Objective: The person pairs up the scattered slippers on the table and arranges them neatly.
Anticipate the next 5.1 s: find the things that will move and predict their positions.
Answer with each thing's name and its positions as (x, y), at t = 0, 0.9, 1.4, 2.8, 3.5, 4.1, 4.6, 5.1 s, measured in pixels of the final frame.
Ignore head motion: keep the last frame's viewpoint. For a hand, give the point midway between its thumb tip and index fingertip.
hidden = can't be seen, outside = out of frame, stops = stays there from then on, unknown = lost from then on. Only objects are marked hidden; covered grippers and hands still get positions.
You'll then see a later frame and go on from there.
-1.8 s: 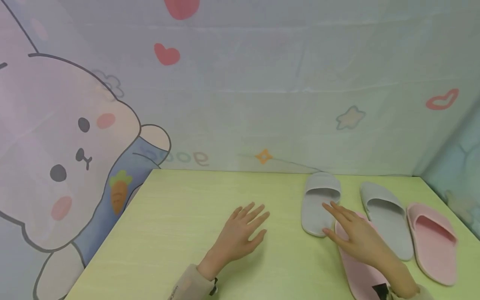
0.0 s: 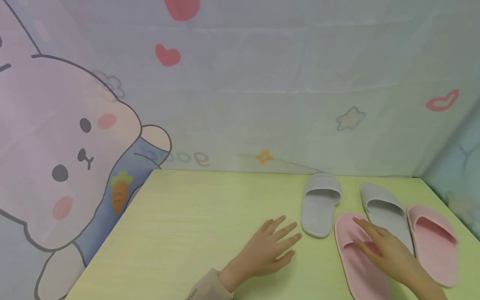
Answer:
left hand: (292, 238) (312, 251) (331, 259) (351, 273) (356, 278) (362, 293) stops
right hand: (345, 226) (355, 234) (358, 237) (381, 239) (392, 237) (397, 239) (401, 243) (403, 245)

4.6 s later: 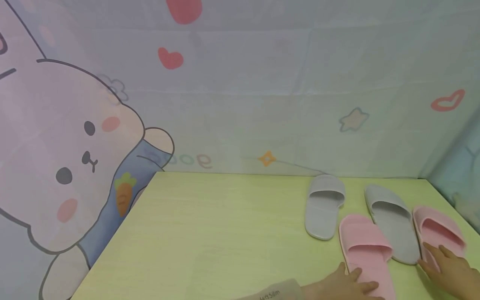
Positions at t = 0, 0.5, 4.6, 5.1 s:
pink slipper: (368, 258) (368, 258) (356, 263) (355, 262)
pink slipper: (442, 247) (442, 247) (440, 278) (439, 278)
left hand: (368, 299) (367, 299) (366, 271) (369, 262)
right hand: (407, 246) (409, 248) (414, 243) (412, 237)

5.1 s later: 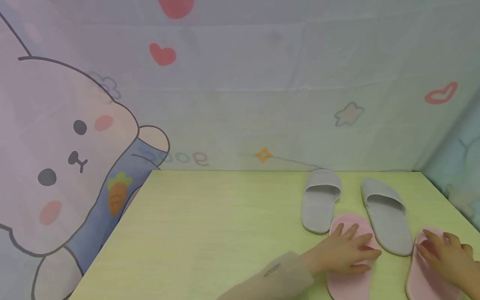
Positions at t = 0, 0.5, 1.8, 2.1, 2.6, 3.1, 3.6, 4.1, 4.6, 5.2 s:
pink slipper: (352, 256) (351, 255) (352, 257) (352, 257) (351, 258) (351, 262) (350, 261) (338, 256) (328, 254) (311, 251)
pink slipper: (433, 269) (432, 268) (433, 268) (433, 269) (433, 269) (432, 271) (428, 268) (411, 261) (401, 258) (384, 255)
left hand: (365, 255) (368, 250) (371, 251) (372, 253) (373, 250) (372, 251) (370, 250) (360, 242) (350, 237) (331, 231)
right hand: (406, 230) (405, 229) (403, 231) (403, 231) (403, 230) (403, 231) (400, 229) (386, 224) (378, 221) (359, 221)

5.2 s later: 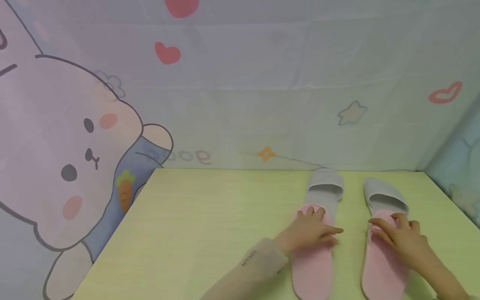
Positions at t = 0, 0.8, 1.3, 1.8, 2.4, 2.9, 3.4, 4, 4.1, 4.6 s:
pink slipper: (313, 249) (297, 249) (282, 249) (272, 247) (259, 244) (251, 239) (248, 235) (243, 234) stops
pink slipper: (386, 254) (361, 250) (341, 245) (331, 243) (318, 239) (307, 237) (301, 235) (290, 231) stops
left hand: (333, 230) (314, 226) (299, 224) (289, 222) (276, 217) (266, 210) (262, 206) (256, 204) stops
right hand: (361, 221) (335, 217) (317, 213) (307, 212) (295, 207) (286, 205) (279, 203) (268, 201) stops

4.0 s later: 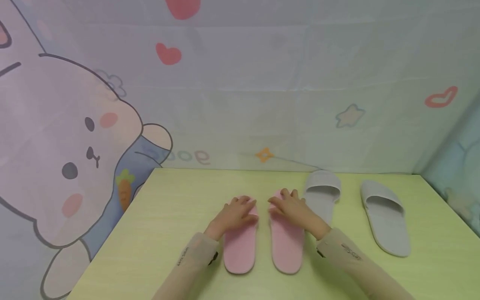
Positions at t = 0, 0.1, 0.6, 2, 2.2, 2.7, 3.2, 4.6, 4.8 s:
pink slipper: (241, 234) (241, 234) (241, 234) (241, 233) (241, 233) (241, 233) (241, 233) (243, 225) (243, 224)
pink slipper: (287, 232) (286, 232) (285, 233) (284, 233) (284, 233) (284, 233) (284, 233) (278, 225) (277, 224)
left hand: (254, 204) (254, 204) (254, 205) (254, 228) (252, 237) (250, 254) (247, 255) (250, 247) (250, 246)
right hand: (266, 201) (265, 202) (263, 203) (273, 226) (274, 235) (273, 254) (274, 256) (270, 248) (269, 246)

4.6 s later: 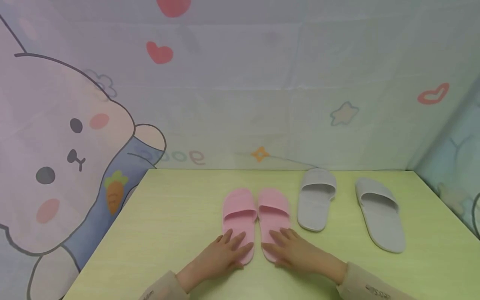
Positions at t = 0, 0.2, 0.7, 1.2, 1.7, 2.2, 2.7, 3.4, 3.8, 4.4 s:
pink slipper: (239, 226) (239, 224) (237, 219) (235, 214) (234, 210) (232, 207) (231, 204) (230, 199) stops
pink slipper: (275, 225) (273, 223) (272, 219) (268, 214) (266, 212) (265, 208) (263, 206) (260, 200) stops
left hand: (246, 248) (247, 247) (245, 241) (241, 234) (239, 229) (237, 225) (235, 220) (233, 216) stops
right hand: (266, 248) (265, 246) (262, 240) (260, 235) (259, 232) (258, 228) (255, 224) (252, 218) stops

